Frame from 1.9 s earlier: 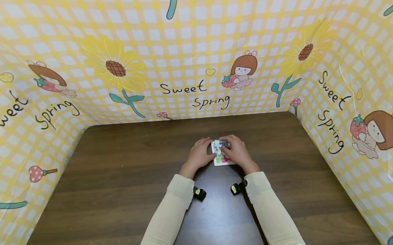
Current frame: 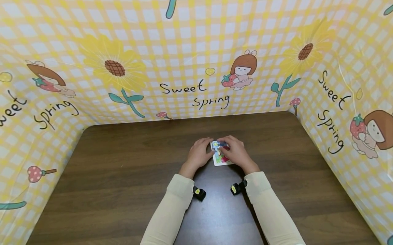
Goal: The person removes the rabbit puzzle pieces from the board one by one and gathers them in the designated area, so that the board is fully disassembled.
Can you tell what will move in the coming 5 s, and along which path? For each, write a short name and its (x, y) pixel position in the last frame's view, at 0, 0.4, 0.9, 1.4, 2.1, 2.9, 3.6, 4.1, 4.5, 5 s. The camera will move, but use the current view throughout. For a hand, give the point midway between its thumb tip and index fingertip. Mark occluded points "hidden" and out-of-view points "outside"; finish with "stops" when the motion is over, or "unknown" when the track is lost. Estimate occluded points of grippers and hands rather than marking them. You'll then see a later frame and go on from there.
blue and yellow corner puzzle piece: (216, 145) (215, 146) (215, 146) (215, 146) (215, 146) (214, 145) (205, 146) (183, 145) (168, 149) (156, 154)
left hand: (207, 145) (207, 145) (207, 145) (208, 145) (209, 146) (208, 146) (197, 145) (176, 144) (160, 148) (149, 152)
right hand: (211, 144) (211, 144) (212, 145) (212, 145) (212, 144) (214, 143) (218, 146) (220, 147) stops

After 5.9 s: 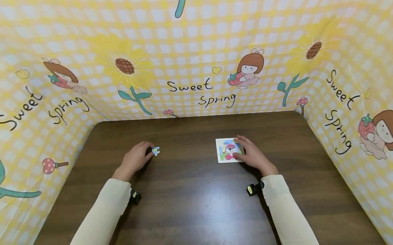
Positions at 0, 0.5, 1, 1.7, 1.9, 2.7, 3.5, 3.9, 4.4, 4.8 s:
left hand: (149, 150) (148, 149) (150, 142) (187, 136) (198, 139) (219, 142) (221, 143) (220, 145) stops

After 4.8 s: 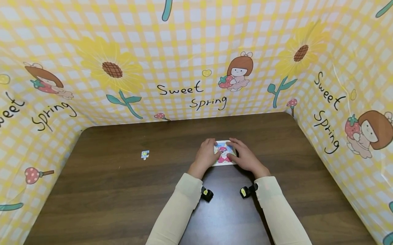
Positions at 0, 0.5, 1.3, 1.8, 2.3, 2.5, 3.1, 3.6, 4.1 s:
blue and pink edge puzzle piece: (222, 145) (222, 145) (221, 144) (221, 145) (221, 144) (221, 145) (221, 144) (219, 144) (209, 145)
left hand: (212, 148) (212, 148) (210, 146) (210, 146) (210, 145) (210, 145) (209, 145) (208, 144) (198, 144)

